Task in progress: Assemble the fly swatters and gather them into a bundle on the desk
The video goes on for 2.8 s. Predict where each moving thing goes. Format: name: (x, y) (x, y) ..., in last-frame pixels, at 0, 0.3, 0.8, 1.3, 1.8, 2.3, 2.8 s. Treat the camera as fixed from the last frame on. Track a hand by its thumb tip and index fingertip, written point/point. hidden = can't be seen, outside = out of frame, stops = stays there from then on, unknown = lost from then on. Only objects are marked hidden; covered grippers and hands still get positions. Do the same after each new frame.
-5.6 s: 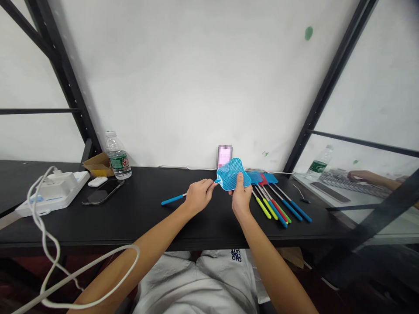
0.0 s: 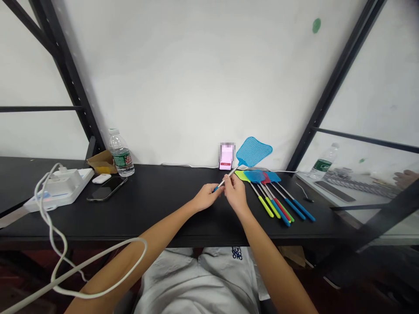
blue fly swatter: (240, 163) (233, 164) (253, 179) (272, 181) stops
lime green swatter head: (242, 175) (242, 175) (242, 175) (242, 175) (242, 175) (242, 175) (232, 177)

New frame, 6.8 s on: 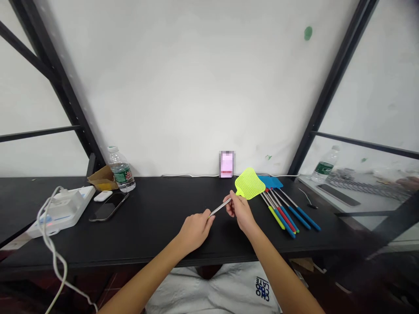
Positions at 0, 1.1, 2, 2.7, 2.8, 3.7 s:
lime green swatter head: (249, 184) (254, 186) (236, 189) (223, 197) (224, 196) (220, 198)
telescopic metal rod: (222, 206) (220, 204) (206, 224) (195, 243) stops
lime green handle grip: (198, 223) (191, 217) (175, 213) stops
left hand: (213, 218)/(209, 223) (207, 215)/(203, 219) (202, 206)/(202, 208) (213, 217)/(209, 227) (213, 217)/(210, 227) (209, 216)/(207, 226)
right hand: (230, 191)/(224, 203) (237, 189)/(231, 196) (219, 199)/(217, 207) (212, 205)/(218, 219) (211, 205)/(216, 219) (221, 206)/(223, 213)

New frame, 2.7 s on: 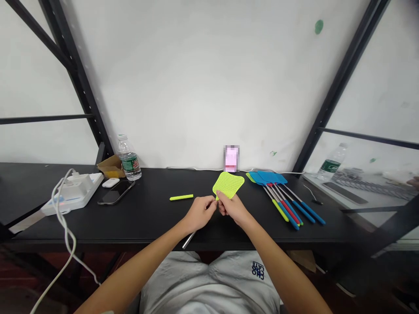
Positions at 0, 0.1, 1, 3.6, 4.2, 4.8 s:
lime green swatter head: (228, 185) (228, 184) (224, 188) (226, 195) stops
right hand: (217, 192)/(222, 205) (216, 191)/(220, 205) (225, 194)/(227, 202) unknown

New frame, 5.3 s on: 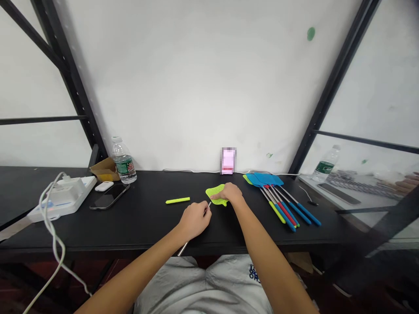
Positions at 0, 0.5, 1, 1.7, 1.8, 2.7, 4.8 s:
lime green swatter head: (217, 194) (227, 195) (225, 192) (225, 192) (226, 192) (225, 194) (256, 183)
telescopic metal rod: (194, 229) (195, 230) (195, 230) (194, 231) (195, 231) (196, 232) (219, 196)
left hand: (208, 208)/(206, 216) (209, 210)/(207, 218) (210, 210)/(208, 217) (211, 210)/(207, 219) (211, 210)/(207, 219) (212, 212)/(206, 220) (191, 200)/(189, 194)
right hand: (213, 199)/(225, 189) (229, 191)/(230, 197) (226, 193)/(228, 193) (228, 192)/(231, 187) (231, 189)/(231, 188) (229, 191)/(232, 185) (234, 186)/(239, 199)

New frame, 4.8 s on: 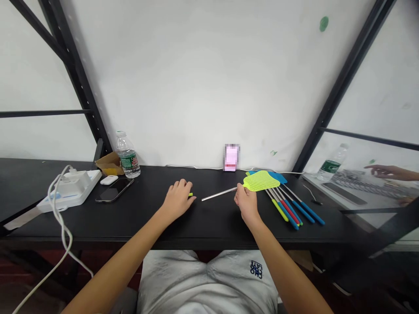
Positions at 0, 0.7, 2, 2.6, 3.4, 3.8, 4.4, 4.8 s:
lime green swatter head: (261, 181) (262, 184) (248, 183) (260, 181) (253, 177) (254, 184) (254, 184) (238, 185)
telescopic metal rod: (222, 193) (220, 192) (217, 198) (222, 195) (216, 185) (217, 188) (216, 188) (210, 190)
lime green handle grip: (183, 195) (188, 199) (195, 210) (193, 209) (182, 193) (182, 193) (181, 193) (186, 196)
left hand: (194, 196)/(192, 190) (190, 199)/(190, 203) (202, 211)/(198, 218) (197, 211)/(192, 217) (185, 194)/(186, 195) (184, 193)/(186, 194) (182, 193)/(185, 196) (188, 196)/(191, 199)
right hand: (238, 183)/(242, 196) (238, 184)/(244, 195) (226, 190)/(233, 200) (239, 186)/(246, 193) (261, 179)/(261, 179) (261, 180)/(259, 183) (261, 179)/(259, 181) (244, 181)/(243, 183)

